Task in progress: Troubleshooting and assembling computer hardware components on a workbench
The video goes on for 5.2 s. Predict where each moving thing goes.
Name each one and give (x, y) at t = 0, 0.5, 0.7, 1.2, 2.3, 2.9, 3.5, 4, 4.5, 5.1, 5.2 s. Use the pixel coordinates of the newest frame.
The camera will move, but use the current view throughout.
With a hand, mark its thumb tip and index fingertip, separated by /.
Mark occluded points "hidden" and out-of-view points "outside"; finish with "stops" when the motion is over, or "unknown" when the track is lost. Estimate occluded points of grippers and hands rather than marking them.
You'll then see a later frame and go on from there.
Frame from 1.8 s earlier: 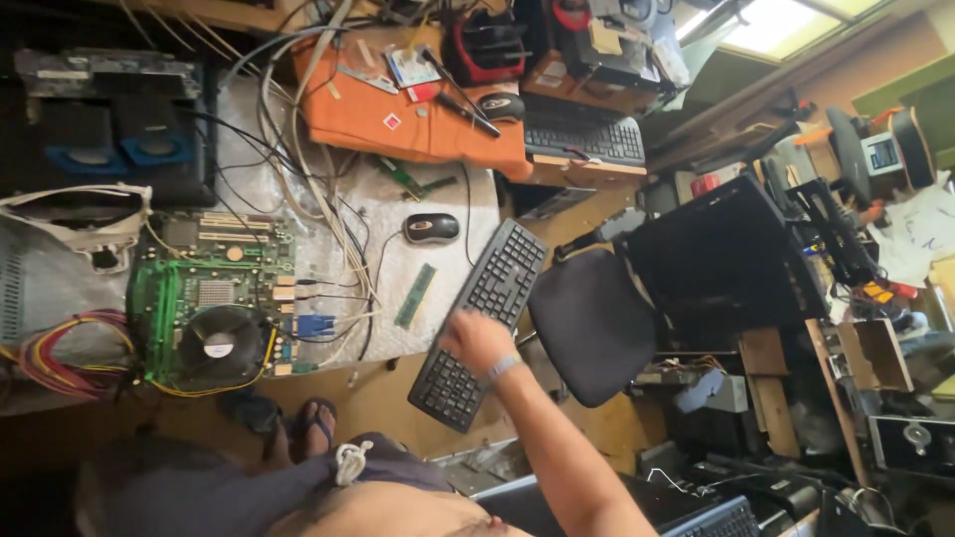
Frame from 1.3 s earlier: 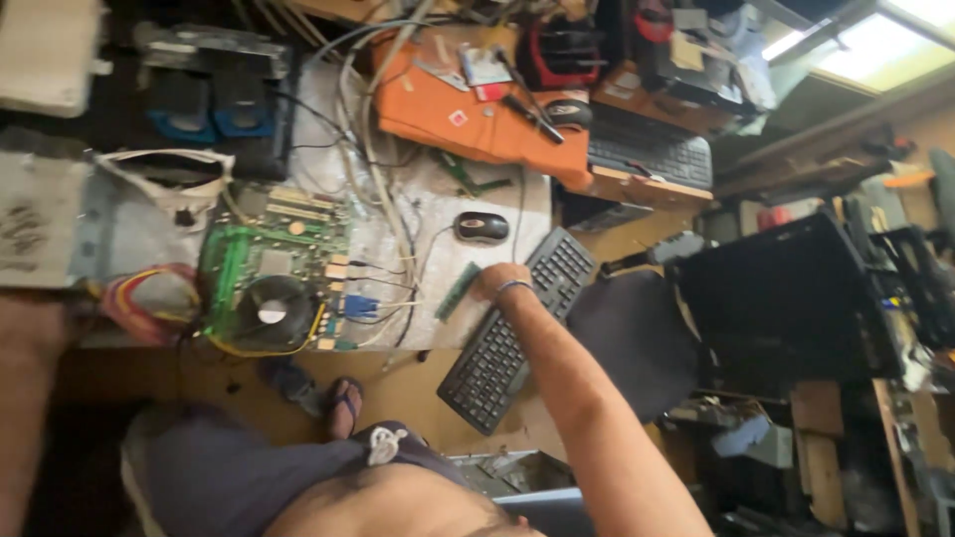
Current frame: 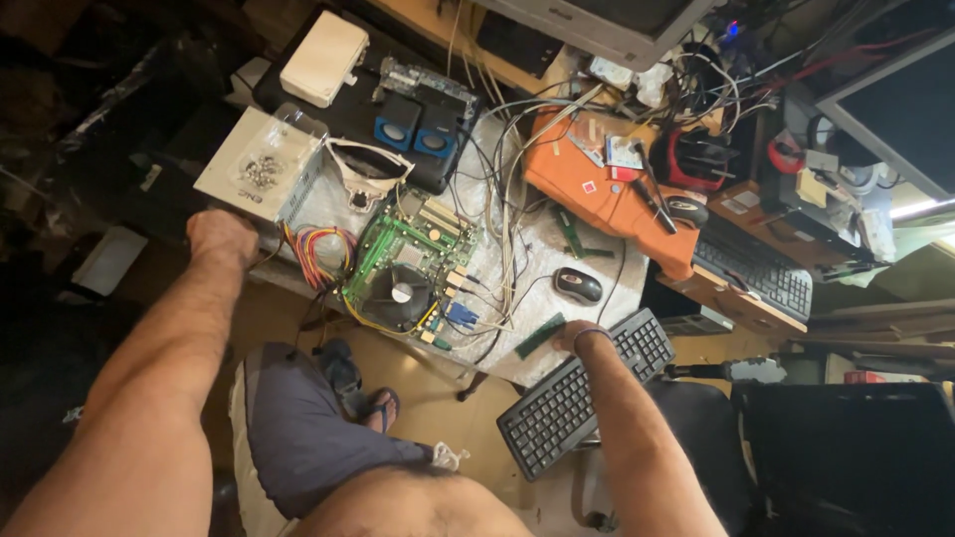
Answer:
left hand: (250, 235)/(240, 243) (243, 249)/(241, 251) (240, 250)/(234, 256) (246, 247)/(238, 245) (235, 235)/(229, 246) (232, 247)/(226, 252) (230, 250)/(225, 250) (234, 240)/(225, 247) (234, 244)/(225, 249) (236, 235)/(228, 246) (237, 235)/(229, 243)

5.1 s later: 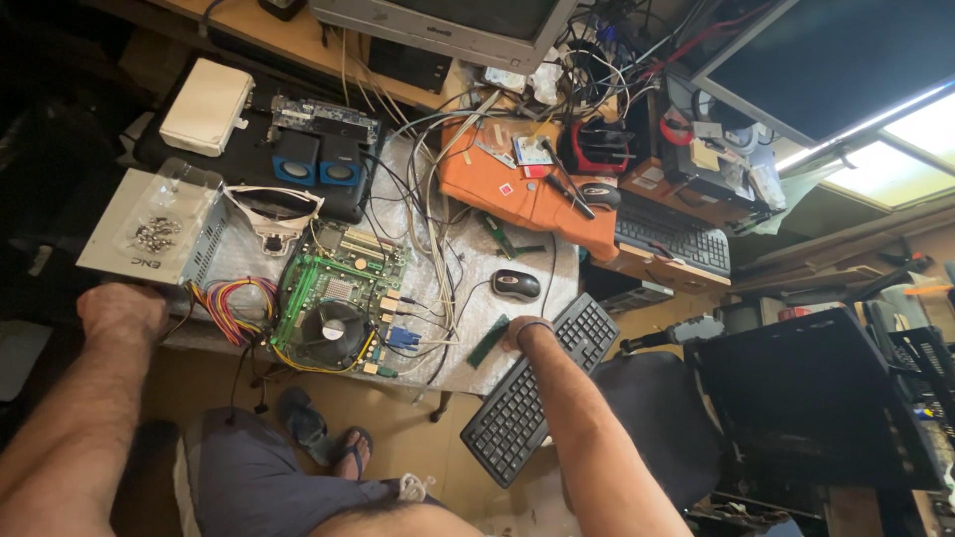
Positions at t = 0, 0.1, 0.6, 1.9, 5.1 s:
left hand: (147, 306)/(140, 320) (147, 306)/(141, 316) (146, 309)/(139, 319) (148, 326)/(139, 326) (182, 277)/(174, 232)

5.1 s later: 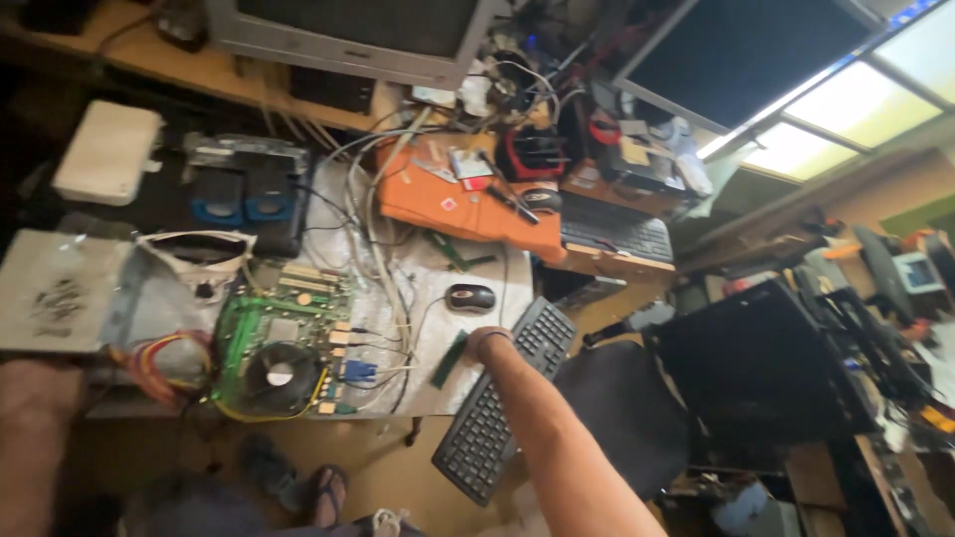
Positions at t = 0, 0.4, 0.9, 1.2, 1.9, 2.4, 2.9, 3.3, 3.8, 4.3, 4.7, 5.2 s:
small wired power switch: hidden hidden hidden hidden hidden (404, 274) (432, 270) (457, 284) (467, 284) (474, 287) (478, 289) (466, 284)
left hand: (95, 343)/(79, 295) (61, 381)/(58, 384) (60, 388)/(56, 381) (62, 389)/(56, 378) (76, 390)/(64, 376) (79, 382)/(62, 359) (55, 380)/(52, 371) (43, 410)/(31, 407) (45, 409)/(36, 400) (44, 379)/(40, 395) (53, 368)/(55, 369) (34, 397)/(31, 401)
right hand: (459, 363)/(474, 350) (460, 368)/(474, 353) (459, 366)/(472, 350) (459, 366)/(472, 349) (435, 308)/(443, 304) (402, 278)/(408, 276) (427, 280)/(428, 269) (452, 286)/(458, 282) (463, 285)/(469, 282) (469, 286)/(476, 285) (476, 288)/(483, 286) (464, 283)/(470, 282)

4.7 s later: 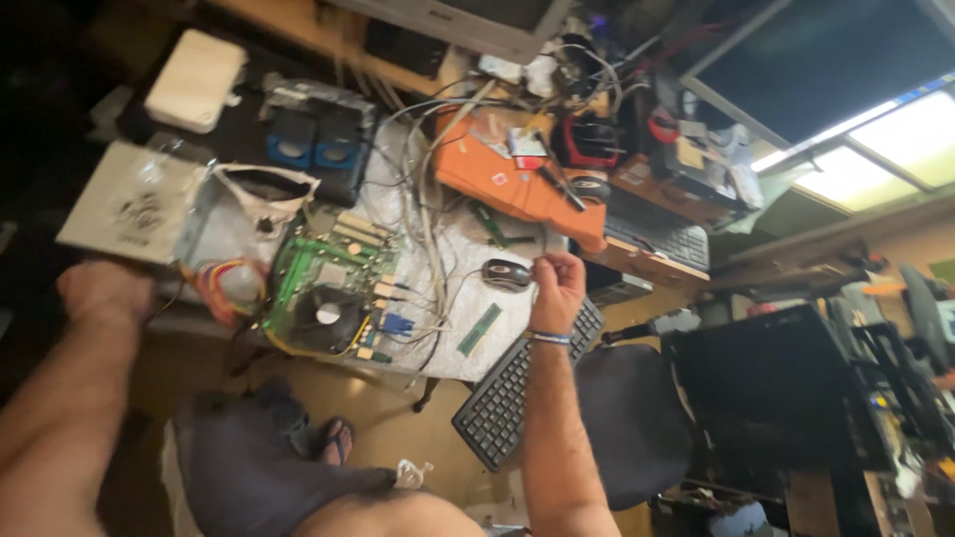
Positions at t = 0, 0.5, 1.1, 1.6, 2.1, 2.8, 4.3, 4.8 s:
small wired power switch: (543, 263) (533, 256) (534, 259) (530, 259) (528, 257) (527, 257) stops
left hand: (138, 282)/(137, 283) (124, 304)/(119, 308) (121, 313)/(119, 309) (120, 325)/(118, 306) (115, 329)/(116, 310) (119, 307)/(119, 309) (123, 299)/(125, 303) (119, 317)/(113, 313)
right hand: (541, 261)/(548, 260) (532, 255)/(538, 254) (532, 258)/(536, 256) (527, 258)/(532, 260) (526, 259)/(530, 259) (525, 259)/(530, 260) (519, 258)/(523, 257) (518, 256)/(522, 256)

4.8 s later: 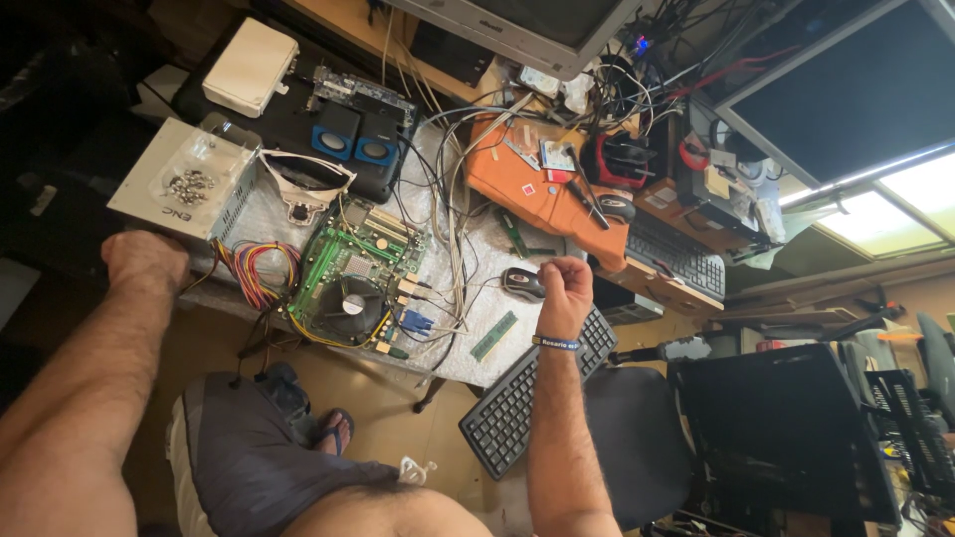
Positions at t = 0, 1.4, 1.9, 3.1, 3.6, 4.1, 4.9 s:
green RAM stick with black chips: (319, 268) (319, 268) (319, 268) (310, 278) (309, 277) (310, 270) (435, 231)
small wired power switch: (554, 264) (454, 265) hidden hidden hidden hidden hidden
left hand: (158, 284)/(151, 281) (155, 302)/(149, 288) (190, 295)/(168, 305) (291, 322)/(293, 351) (293, 325)/(296, 342) (289, 328)/(292, 342) (256, 369)/(250, 363)
right hand: (551, 266)/(555, 266) (452, 269)/(448, 264) (351, 229)/(360, 236) (327, 243)/(353, 240) (329, 240)/(355, 240) (333, 245)/(340, 237) (387, 251)/(388, 247)

